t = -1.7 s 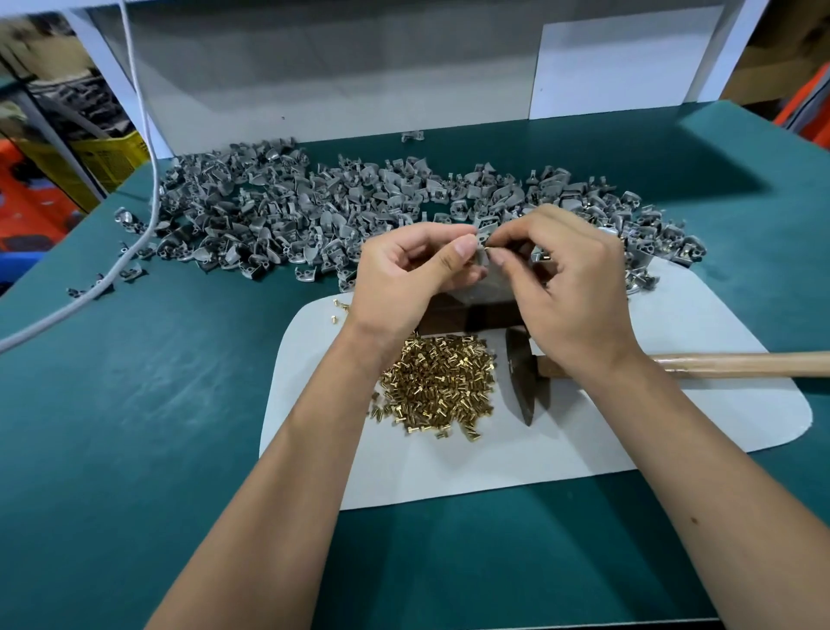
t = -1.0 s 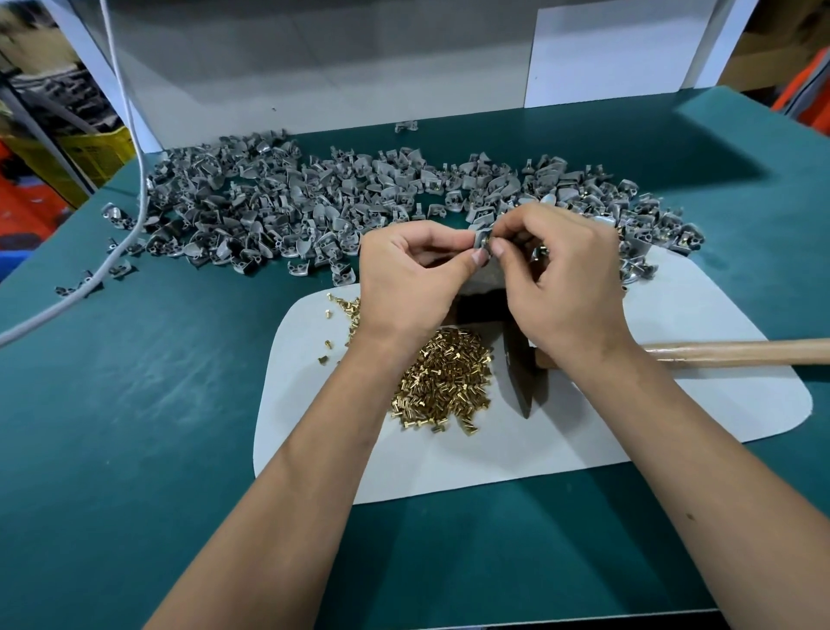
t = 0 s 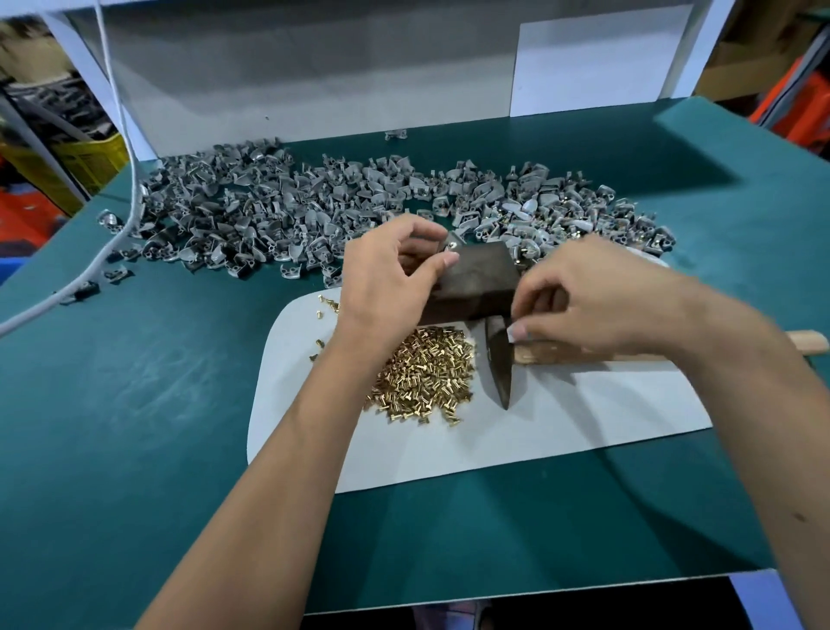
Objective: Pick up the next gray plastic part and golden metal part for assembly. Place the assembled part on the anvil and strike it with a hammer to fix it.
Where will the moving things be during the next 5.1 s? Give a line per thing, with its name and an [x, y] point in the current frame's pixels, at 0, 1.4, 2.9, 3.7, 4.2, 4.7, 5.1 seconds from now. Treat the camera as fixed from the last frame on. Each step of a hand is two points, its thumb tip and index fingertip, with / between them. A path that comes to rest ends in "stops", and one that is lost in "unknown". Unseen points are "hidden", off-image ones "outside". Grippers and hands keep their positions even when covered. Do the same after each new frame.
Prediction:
hammer with wooden handle: [499, 355] [473, 217] [482, 229] [495, 359] stops
small gray plastic part: [451, 243] [460, 273] [458, 272] [460, 268] [512, 243] hidden hidden
left hand: [453, 260]/[447, 234] [444, 278]/[445, 273] [447, 277]/[449, 269] [444, 270]/[450, 270] [306, 271]/[329, 257] [338, 278]/[338, 272] [300, 276]/[323, 266]
right hand: [509, 328]/[516, 327] [495, 220]/[498, 234] [493, 232]/[513, 247] [464, 282]/[457, 250] [496, 217]/[537, 249] [431, 257]/[462, 276] [338, 368]/[341, 354]

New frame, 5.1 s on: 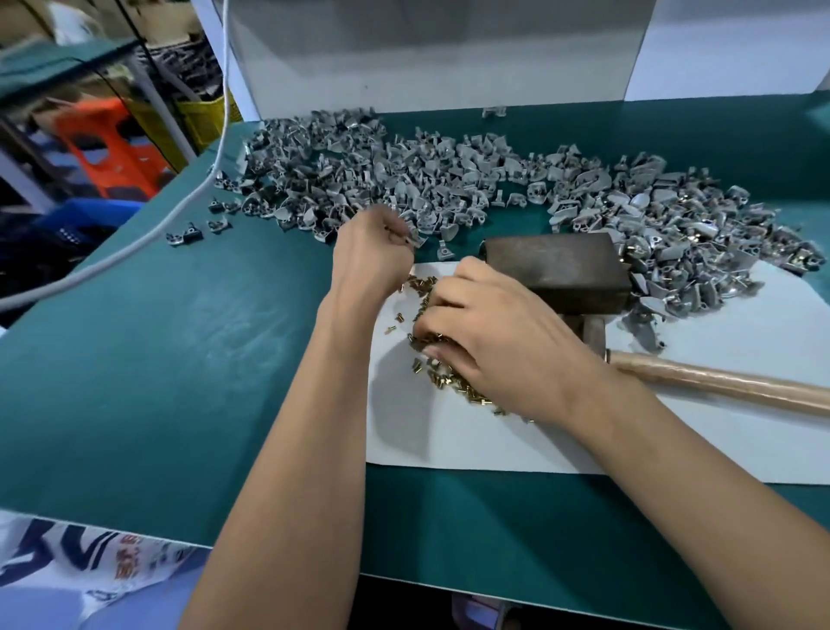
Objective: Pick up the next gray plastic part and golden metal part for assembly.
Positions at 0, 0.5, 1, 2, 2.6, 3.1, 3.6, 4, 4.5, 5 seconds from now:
hammer with wooden handle: [595, 348] [595, 348] [595, 348] [595, 348] [595, 348] [595, 348] [595, 348] [595, 348] [594, 360] [625, 291]
small gray plastic part: [410, 239] [422, 229] [434, 218] [565, 251] [559, 253] [565, 232] [566, 235] [567, 236] [548, 261] [548, 260]
left hand: [388, 246]/[411, 240] [351, 250]/[367, 240] [438, 222]/[426, 209] [565, 276]/[569, 237] [562, 273]/[568, 239] [557, 245]/[558, 218] [563, 267]/[566, 223] [567, 270]/[566, 232] [536, 261]/[542, 247] [537, 268]/[540, 258]
right hand: [421, 344]/[423, 330] [402, 310]/[392, 314] [469, 283]/[464, 277] [583, 245]/[603, 222] [579, 253]/[597, 248] [588, 232]/[582, 226] [586, 239]/[586, 238] [585, 241]/[585, 240] [606, 368]/[623, 356] [643, 302]/[652, 312]

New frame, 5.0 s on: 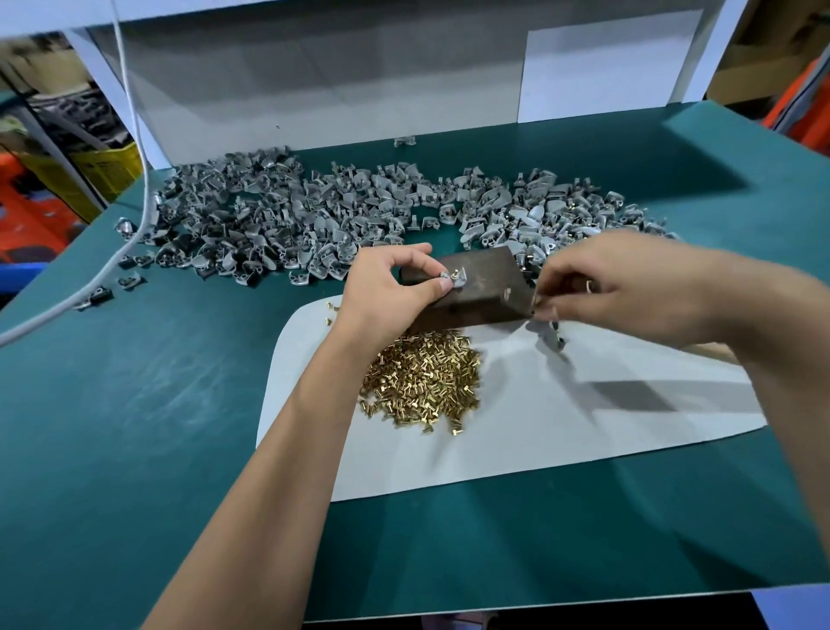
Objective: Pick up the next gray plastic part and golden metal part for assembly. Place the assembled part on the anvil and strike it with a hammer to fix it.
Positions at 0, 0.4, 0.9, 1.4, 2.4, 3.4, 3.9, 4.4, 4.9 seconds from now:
hammer with wooden handle: [516, 300] [486, 207] [458, 229] [480, 182] [469, 229] [507, 367] stops
small gray plastic part: [456, 278] [459, 279] [458, 280] [459, 277] [453, 281] [461, 278] [517, 244] [540, 250] hidden
left hand: [449, 286]/[448, 277] [448, 287]/[446, 280] [450, 284]/[442, 277] [448, 284]/[444, 281] [448, 284]/[445, 280] [448, 282]/[455, 276] [444, 263]/[450, 260] [437, 255]/[443, 257] [322, 278]/[344, 262]
right hand: [537, 307]/[547, 314] [495, 211]/[511, 237] [466, 235]/[478, 242] [478, 204]/[486, 215] [474, 230]/[487, 244] [486, 302]/[490, 289] [516, 250]/[512, 216] [541, 237]/[533, 216] [427, 282]/[422, 280]

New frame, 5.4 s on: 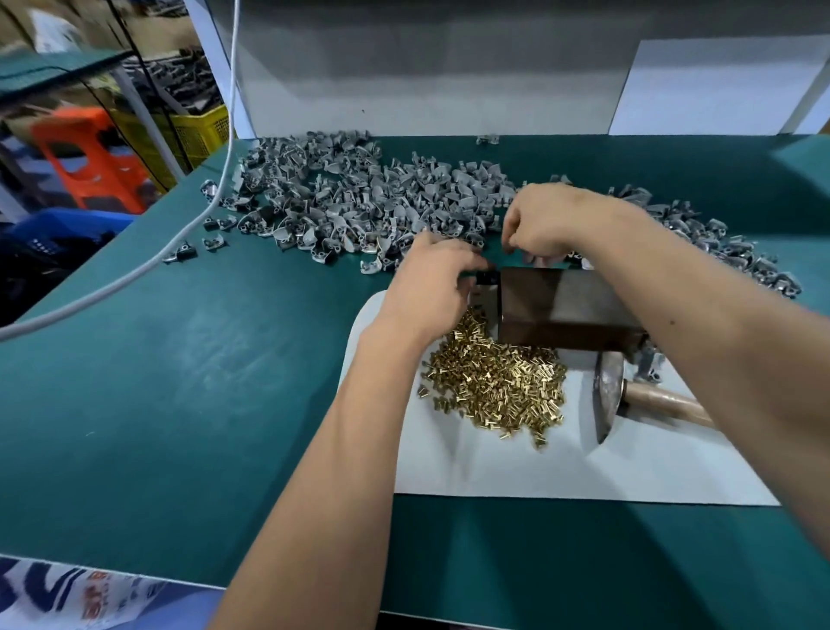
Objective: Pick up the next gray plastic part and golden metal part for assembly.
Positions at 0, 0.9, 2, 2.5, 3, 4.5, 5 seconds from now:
small gray plastic part: hidden hidden [404, 233] [365, 226] [428, 227] [554, 258] [562, 256]
small gray plastic part: hidden [508, 254] [552, 236] hidden hidden hidden hidden
left hand: [466, 275]/[484, 262] [460, 275]/[469, 237] [408, 240]/[402, 218] [363, 231]/[358, 220] [436, 223]/[425, 208] [569, 280]/[544, 256] [572, 276]/[553, 245]
right hand: [523, 240]/[514, 248] [500, 239]/[503, 243] [552, 259]/[564, 241] [472, 292]/[471, 282] [480, 243]/[472, 243] [566, 256]/[573, 239] [575, 259]/[572, 233]

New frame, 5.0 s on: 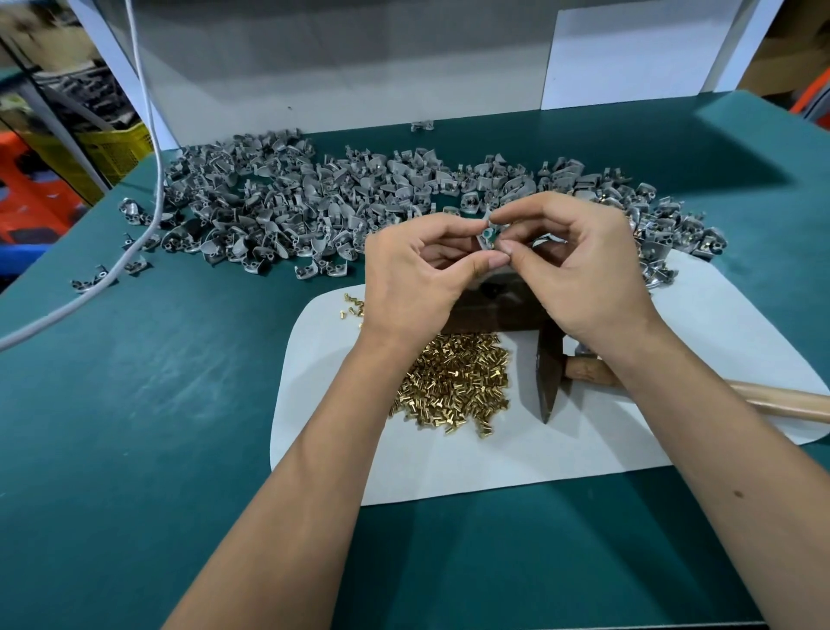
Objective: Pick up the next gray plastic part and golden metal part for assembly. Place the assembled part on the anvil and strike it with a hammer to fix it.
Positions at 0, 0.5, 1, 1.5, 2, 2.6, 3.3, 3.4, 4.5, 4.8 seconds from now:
hammer with wooden handle: [549, 369] [549, 369] [549, 369] [549, 369] [549, 369] [549, 369] [549, 369] [549, 369] [603, 352] [608, 239]
small gray plastic part: [489, 238] [488, 251] [483, 247] [483, 245] [496, 240] [495, 244] [495, 256] [493, 249] [498, 274] [498, 275]
left hand: [500, 258]/[479, 228] [502, 273]/[482, 244] [500, 270]/[478, 239] [496, 262]/[481, 232] [495, 264]/[488, 234] [490, 265]/[485, 251] [501, 270]/[494, 254] [499, 265]/[495, 232] [486, 278]/[484, 273] [486, 277]/[486, 274]
right hand: [502, 240]/[494, 213] [501, 254]/[513, 241] [498, 255]/[506, 235] [500, 244]/[498, 239] [513, 231]/[508, 232] [515, 248]/[513, 249] [511, 252]/[501, 252] [519, 245]/[515, 252] [629, 360]/[632, 353] [629, 252]/[635, 273]

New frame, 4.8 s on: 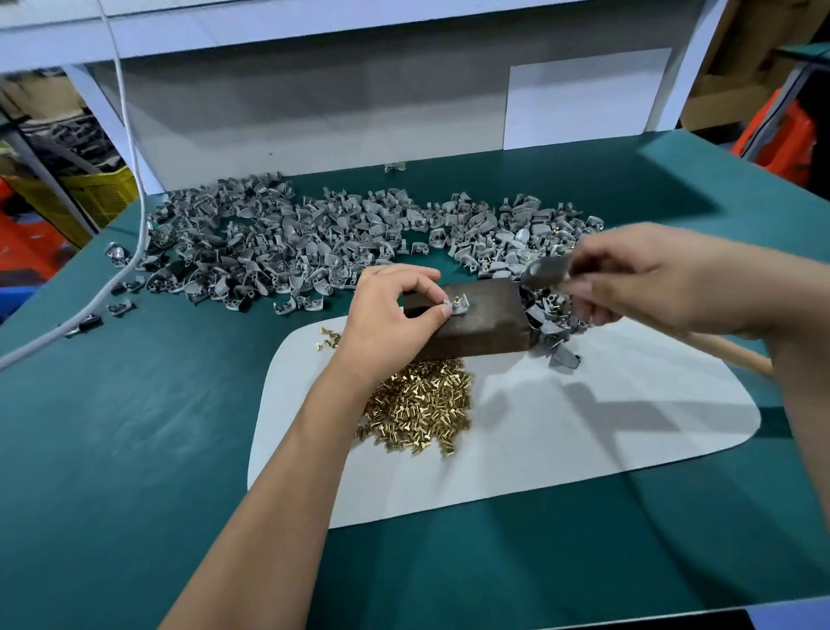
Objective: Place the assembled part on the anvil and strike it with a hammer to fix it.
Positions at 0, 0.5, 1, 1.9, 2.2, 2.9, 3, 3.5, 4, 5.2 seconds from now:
hammer with wooden handle: [549, 271] [488, 212] [465, 263] [472, 216] [484, 194] [503, 388] [497, 391] [497, 399] stops
small gray plastic part: [458, 305] [457, 306] [458, 307] [457, 303] [457, 304] [461, 307] [462, 308] [489, 273] [556, 278] hidden
left hand: [448, 308]/[447, 305] [447, 308]/[448, 306] [447, 310]/[447, 307] [444, 308]/[446, 303] [446, 308]/[448, 303] [448, 309]/[452, 310] [447, 310]/[451, 310] [439, 279]/[439, 294] [387, 261]/[382, 298] [282, 300]/[290, 293]
right hand: [566, 282]/[573, 300] [499, 229]/[494, 248] [476, 267]/[482, 279] [479, 230]/[486, 241] [485, 213]/[498, 232] [523, 403]/[530, 382] [517, 394]/[525, 380] [474, 284]/[478, 256] [547, 283]/[551, 266] [358, 323]/[349, 328]

